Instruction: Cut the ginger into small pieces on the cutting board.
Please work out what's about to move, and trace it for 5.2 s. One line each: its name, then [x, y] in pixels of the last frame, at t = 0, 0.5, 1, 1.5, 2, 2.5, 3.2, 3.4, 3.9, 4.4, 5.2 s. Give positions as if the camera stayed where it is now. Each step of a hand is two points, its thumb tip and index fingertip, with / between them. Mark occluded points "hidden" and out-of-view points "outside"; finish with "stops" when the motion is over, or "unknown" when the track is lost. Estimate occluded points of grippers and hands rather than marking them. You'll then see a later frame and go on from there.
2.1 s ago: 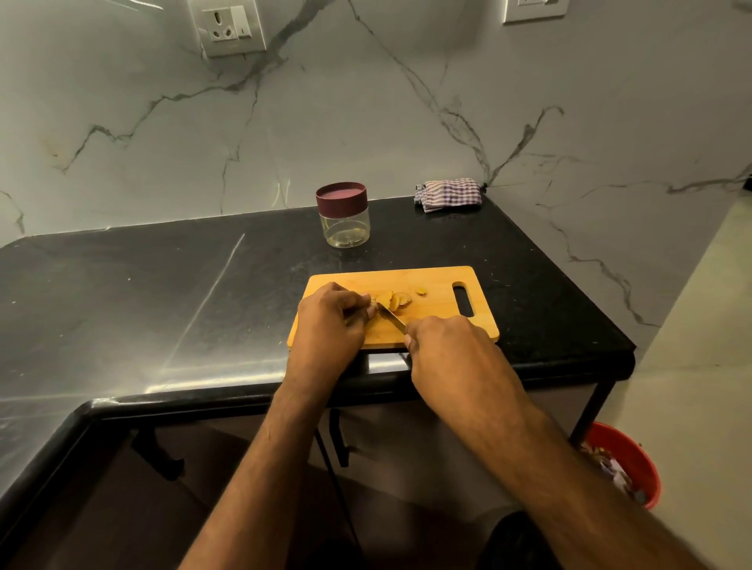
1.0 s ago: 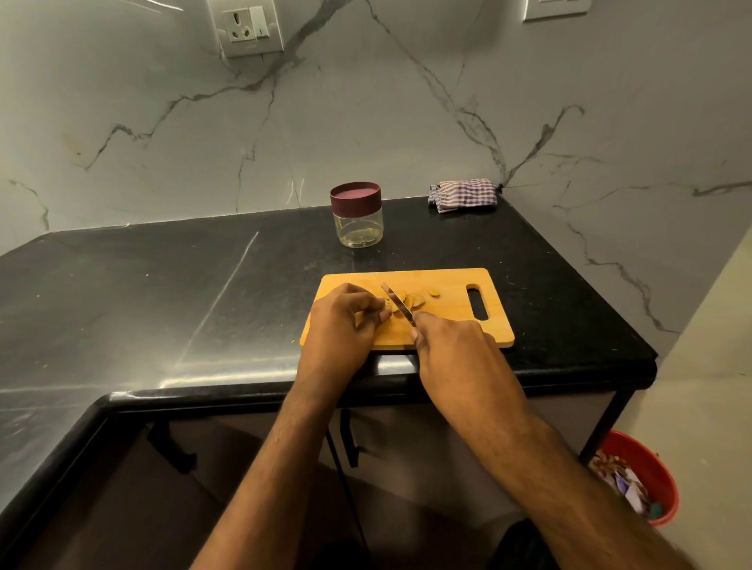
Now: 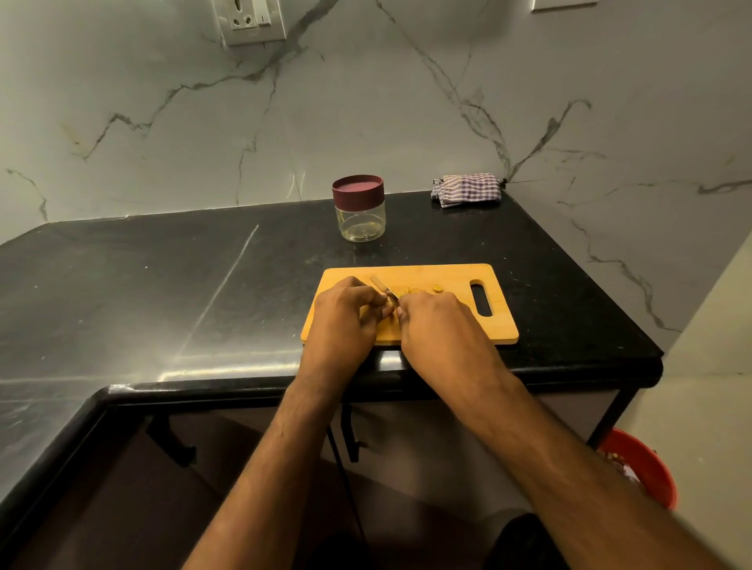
small green-handled knife: [394, 300] [402, 309] [404, 312] [395, 298] [404, 307] [393, 309] [398, 310] [415, 326] [429, 305] [409, 315] [405, 312]
right hand: [401, 314]/[399, 308] [408, 316]/[408, 317] [412, 313]/[411, 320] [407, 313]/[404, 311] [416, 326]/[409, 320] [399, 324]/[397, 295] [410, 321]/[403, 303] [426, 335]/[419, 312] [435, 312]/[439, 307] [413, 318]/[415, 304] [407, 318]/[407, 307]

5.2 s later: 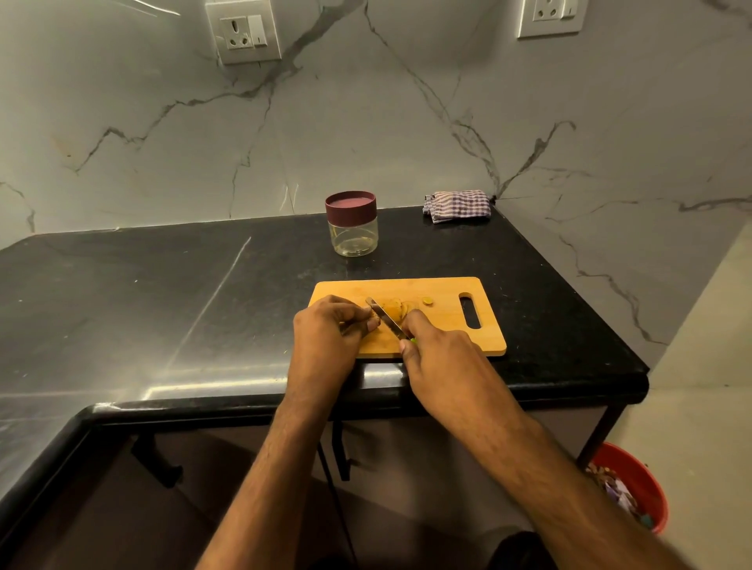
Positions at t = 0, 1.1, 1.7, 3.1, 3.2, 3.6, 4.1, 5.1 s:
small green-handled knife: [396, 329] [385, 320] [386, 319] [411, 338] [414, 327] [399, 331] [397, 331] [389, 330]
right hand: [398, 335]/[398, 324] [387, 318]/[391, 327] [386, 319]/[392, 325] [418, 339]/[418, 350] [420, 332]/[420, 344] [403, 333]/[402, 343] [399, 334]/[396, 340] [395, 347]/[389, 341]

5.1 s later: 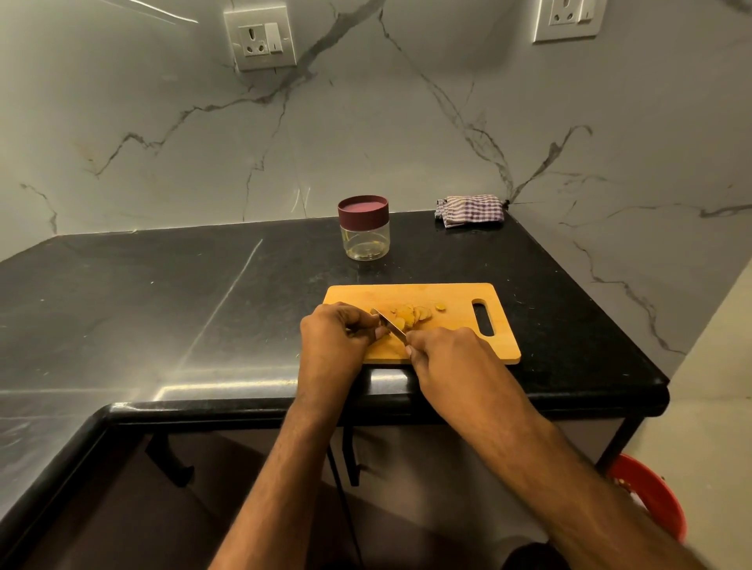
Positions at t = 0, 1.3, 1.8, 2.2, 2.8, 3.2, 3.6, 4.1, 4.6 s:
small green-handled knife: [401, 336] [392, 329] [389, 324] [389, 323] [385, 324] [383, 320] [395, 334] [391, 328] [412, 341]
right hand: [407, 353]/[400, 347] [402, 341]/[395, 345] [390, 325]/[399, 320] [391, 327]/[394, 320] [396, 339]/[388, 322] [388, 325]/[388, 322] [407, 344]/[397, 334] [400, 338]/[392, 329] [416, 344]/[415, 335]

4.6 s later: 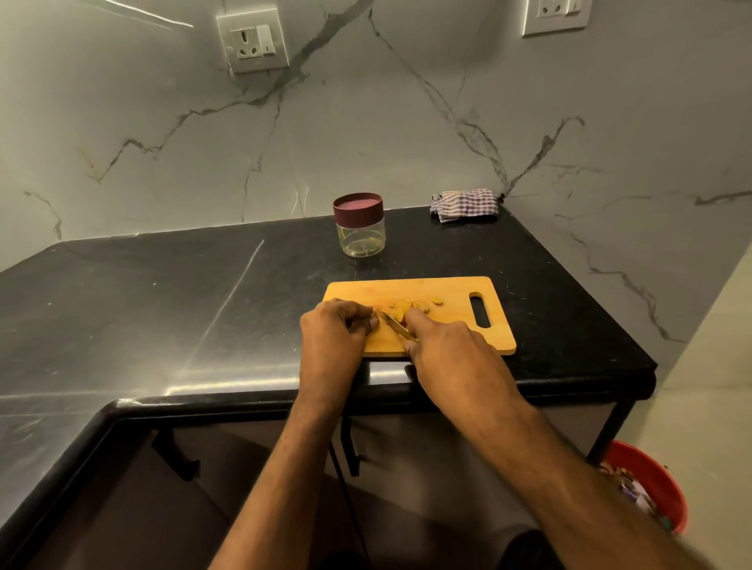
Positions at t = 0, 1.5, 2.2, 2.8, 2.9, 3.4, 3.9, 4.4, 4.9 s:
small green-handled knife: [404, 333] [394, 308] [405, 318] [407, 320] [408, 320] [403, 322] [410, 297] [420, 290] [431, 287]
left hand: [375, 317]/[370, 305] [375, 295]/[371, 295] [384, 295]/[391, 288] [375, 285]/[376, 290] [367, 280]/[370, 287] [359, 290]/[361, 285] [382, 300]/[365, 306] [384, 304]/[376, 310] [383, 305]/[379, 302]
right hand: [409, 335]/[408, 326] [402, 313]/[408, 316] [410, 321]/[414, 305] [420, 331]/[413, 307] [422, 332]/[413, 308] [418, 337]/[408, 315] [422, 308]/[425, 301] [431, 300]/[435, 297] [441, 296]/[447, 294]

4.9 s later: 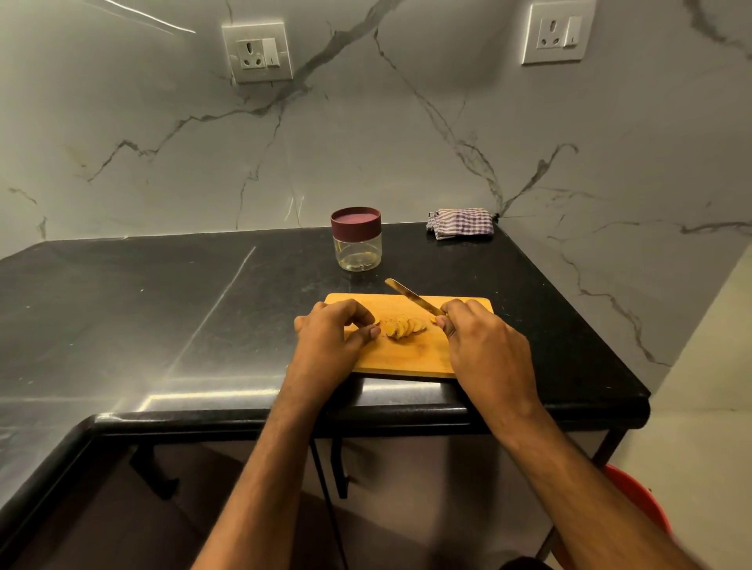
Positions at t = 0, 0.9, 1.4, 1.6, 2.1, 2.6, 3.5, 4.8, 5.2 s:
small green-handled knife: [429, 307] [448, 296] [479, 283] [486, 282] [482, 285] [453, 289] [458, 284] [486, 280] [489, 279]
knob of ginger: [375, 329] [381, 321] [416, 313] [429, 310] [457, 303] stops
left hand: [379, 322]/[375, 319] [381, 320]/[384, 315] [465, 292]/[462, 285] [460, 286]/[464, 282] [433, 295]/[453, 277] [391, 295]/[403, 285] [395, 303]/[402, 304] [479, 320]/[475, 315] [479, 323]/[474, 316]
right hand: [439, 316]/[444, 314] [459, 304]/[460, 308] [491, 289]/[490, 291] [498, 288]/[497, 288] [495, 289]/[494, 290] [467, 294]/[467, 299] [473, 291]/[471, 294] [498, 285]/[494, 289] [504, 283]/[499, 288]

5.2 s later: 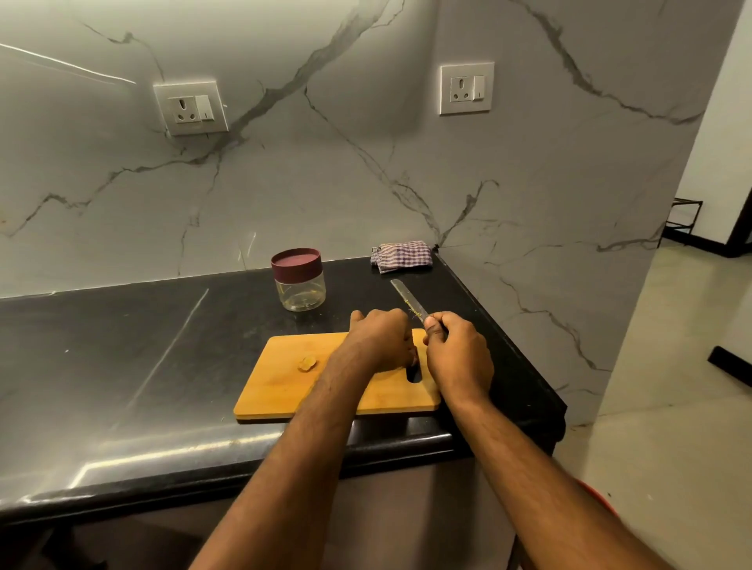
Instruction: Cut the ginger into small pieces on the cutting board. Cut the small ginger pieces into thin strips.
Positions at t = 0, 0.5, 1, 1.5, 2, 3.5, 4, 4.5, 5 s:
small green-handled knife: [419, 311] [419, 313] [417, 313] [413, 315] [369, 335] [317, 371] [309, 400] [302, 400] [303, 391]
wooden cutting board: [344, 371] [344, 371] [344, 371] [344, 371] [344, 371] [325, 372] stops
round ginger slice: [307, 363] [307, 363] [307, 363] hidden hidden [286, 385] [295, 385] stops
left hand: [414, 354]/[409, 348] [389, 323]/[397, 322] [375, 326]/[390, 299] [358, 326]/[354, 296] [327, 338]/[323, 319] [287, 377]/[287, 358] [292, 382]/[287, 370] stops
right hand: [433, 315]/[430, 319] [433, 317]/[430, 320] [431, 318]/[429, 321] [425, 319]/[424, 323] [384, 344]/[386, 336] [326, 385]/[327, 363] [316, 408]/[310, 379] [308, 411]/[304, 378] [307, 414]/[301, 376]

